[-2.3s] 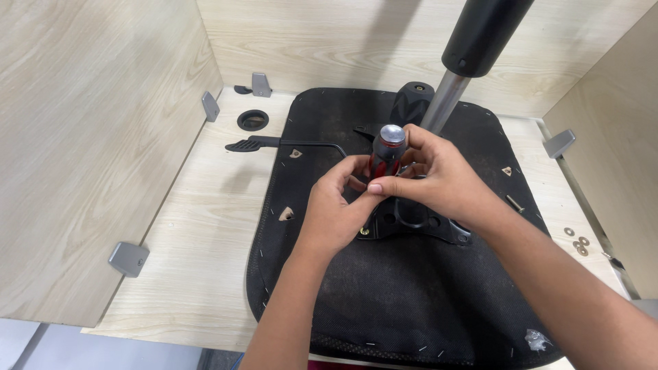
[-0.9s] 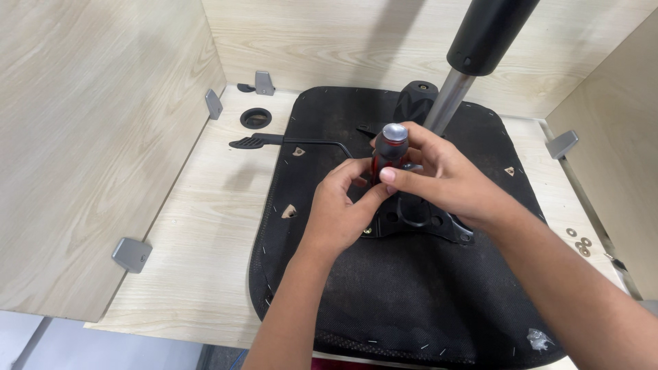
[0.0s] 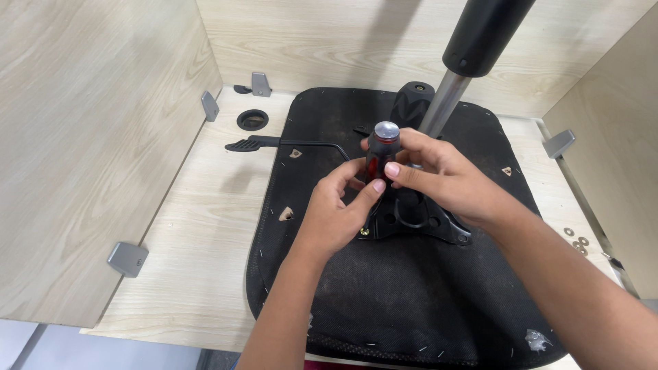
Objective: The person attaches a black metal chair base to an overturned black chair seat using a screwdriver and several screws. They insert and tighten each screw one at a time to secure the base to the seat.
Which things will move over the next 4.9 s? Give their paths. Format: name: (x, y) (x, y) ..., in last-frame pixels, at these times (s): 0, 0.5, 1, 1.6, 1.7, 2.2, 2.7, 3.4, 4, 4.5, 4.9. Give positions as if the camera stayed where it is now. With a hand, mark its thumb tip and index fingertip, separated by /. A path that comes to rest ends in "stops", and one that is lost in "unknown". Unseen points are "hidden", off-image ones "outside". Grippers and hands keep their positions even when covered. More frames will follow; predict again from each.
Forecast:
left hand: (385, 182)/(383, 164) (397, 184)/(380, 168) (402, 192)/(384, 168) (398, 193)/(381, 173) (397, 187)/(383, 173) (391, 188)/(379, 164) (390, 189)/(377, 172) (391, 191)/(377, 170) (392, 187)/(379, 168) (392, 186)/(376, 164) (381, 189)/(372, 172)
right hand: (387, 171)/(369, 147) (376, 185)/(382, 162) (380, 183)/(386, 160) (386, 184)/(382, 160) (381, 184)/(391, 163) (380, 186)/(371, 163) (381, 185)/(370, 147) (387, 185)/(372, 155) (382, 192)/(378, 159) (379, 187)/(389, 169) (383, 183)/(370, 158)

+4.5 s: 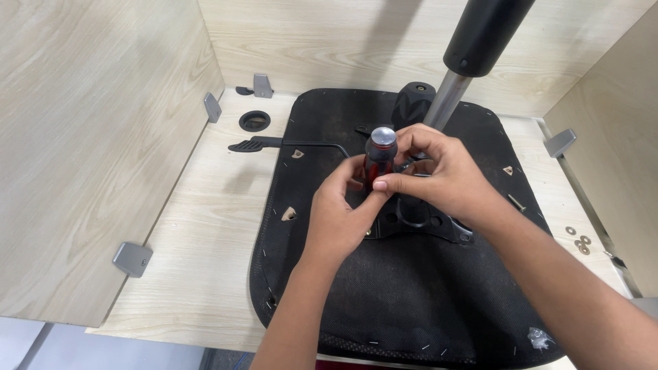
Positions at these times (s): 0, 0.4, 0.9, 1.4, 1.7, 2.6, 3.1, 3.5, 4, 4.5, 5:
left hand: (393, 185)/(377, 163) (382, 188)/(373, 172) (389, 188)/(371, 172) (392, 193)/(376, 169) (388, 184)/(377, 162) (392, 189)/(367, 170) (388, 186)/(369, 167) (395, 200)/(371, 174) (358, 237)/(355, 226) stops
right hand: (380, 186)/(390, 168) (385, 182)/(371, 158) (385, 188)/(376, 153) (379, 192)/(379, 161) (382, 187)/(371, 163) (380, 192)/(375, 174) (376, 189)/(380, 168) (384, 175)/(365, 150) (380, 176)/(365, 153) (371, 183)/(369, 157) (365, 182)/(371, 161)

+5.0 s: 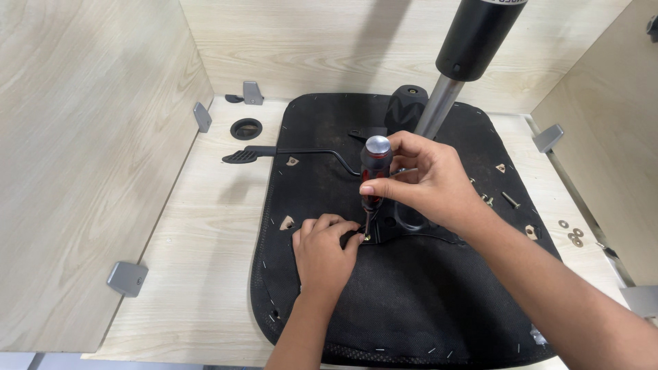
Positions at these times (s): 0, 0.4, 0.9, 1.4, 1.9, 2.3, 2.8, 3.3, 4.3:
red and black screwdriver: (373, 182) (387, 175) (420, 176) (483, 196) (538, 219) (540, 230) (545, 228) (523, 240) (516, 243)
brass-coloured screw: hidden hidden hidden (520, 270) (520, 270) (520, 270) (521, 263) (477, 244) (475, 235)
left hand: (360, 238)/(356, 230) (357, 235)/(355, 235) (353, 234)/(352, 234) (378, 230)/(372, 216) (461, 246)/(464, 237) (534, 291)/(539, 264) (532, 269)/(527, 260) (490, 249)/(480, 244) (452, 262)/(464, 229)
right hand: (367, 189)/(372, 167) (395, 159)/(387, 126) (428, 152)/(414, 126) (503, 149)/(482, 150) (514, 192)/(512, 186) (516, 213)/(511, 204) (509, 223)/(516, 221) (490, 244)/(490, 245) (481, 228)/(493, 241)

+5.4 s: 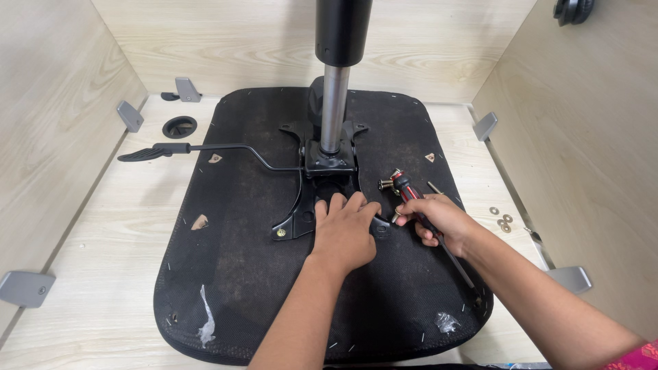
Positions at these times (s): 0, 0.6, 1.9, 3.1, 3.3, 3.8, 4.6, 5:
brass-coloured screw: (395, 218) (393, 219) (382, 230) (383, 229) (383, 230) (382, 231) (384, 228) (386, 218)
left hand: (361, 238)/(376, 211) (364, 241)/(377, 213) (384, 241)/(378, 213) (382, 240)/(378, 212) (382, 239)/(378, 210) (379, 242)/(376, 212) (378, 240)/(370, 207) (376, 241)/(340, 200)
right hand: (400, 209)/(403, 220) (399, 209)/(403, 217) (383, 225)/(387, 227) (385, 229)/(386, 229) (386, 230)/(387, 230) (384, 230)/(386, 229) (389, 225)/(389, 225) (393, 214)/(392, 216)

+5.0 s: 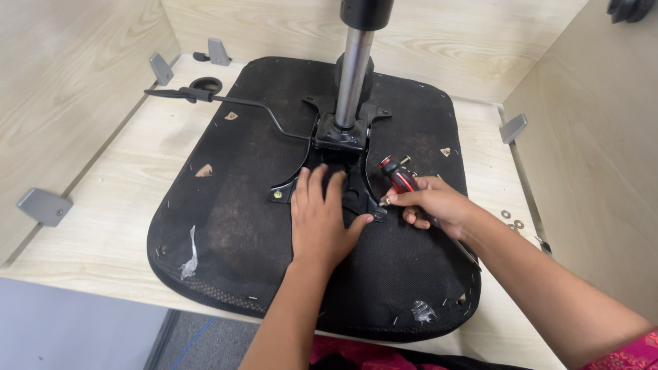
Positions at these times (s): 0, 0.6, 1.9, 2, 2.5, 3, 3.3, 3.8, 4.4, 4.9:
red and black screwdriver: (423, 202) (426, 206) (414, 209) (411, 208) (412, 208) (426, 183) (439, 157) (442, 145) (438, 147) (417, 150)
brass-coloured screw: (385, 201) (389, 199) (380, 215) stops
left hand: (369, 220)/(339, 174) (371, 219)/(350, 181) (377, 224)/(371, 201) (384, 227)/(375, 206) (386, 220)/(373, 217) (384, 220)/(373, 215) (382, 219)/(373, 216) (382, 219)/(374, 214) stops
right hand: (392, 197)/(391, 200) (396, 196)/(395, 197) (384, 210)/(385, 210) (379, 209)/(387, 213) (383, 199)/(386, 203) (420, 151)/(419, 157) (445, 133)/(451, 120) (449, 130)/(462, 104) (439, 140)/(449, 104) (418, 160)/(417, 93)

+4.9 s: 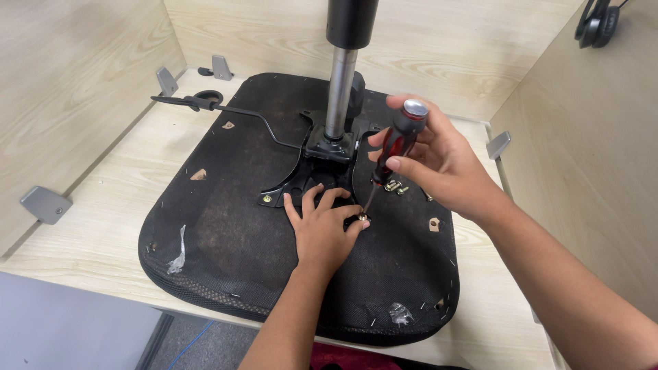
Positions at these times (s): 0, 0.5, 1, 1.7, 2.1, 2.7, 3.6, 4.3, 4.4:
red and black screwdriver: (392, 156) (386, 161) (395, 162) (384, 160) (376, 159) (376, 158) (385, 153) (378, 153) (375, 156)
left hand: (366, 226)/(359, 215) (367, 230)/(360, 204) (395, 178)/(383, 155) (385, 170)/(380, 153) (385, 176)/(373, 145) (387, 169)/(375, 156) (404, 168)/(384, 146) (394, 167)/(376, 148) (387, 170)/(371, 151)
right hand: (392, 165)/(392, 105) (366, 178)/(391, 128) (375, 178)/(377, 130) (373, 168)/(391, 138) (381, 160)/(374, 128) (379, 152)/(366, 126) (384, 150)/(379, 127) (380, 156)/(374, 125) (371, 162)/(379, 134)

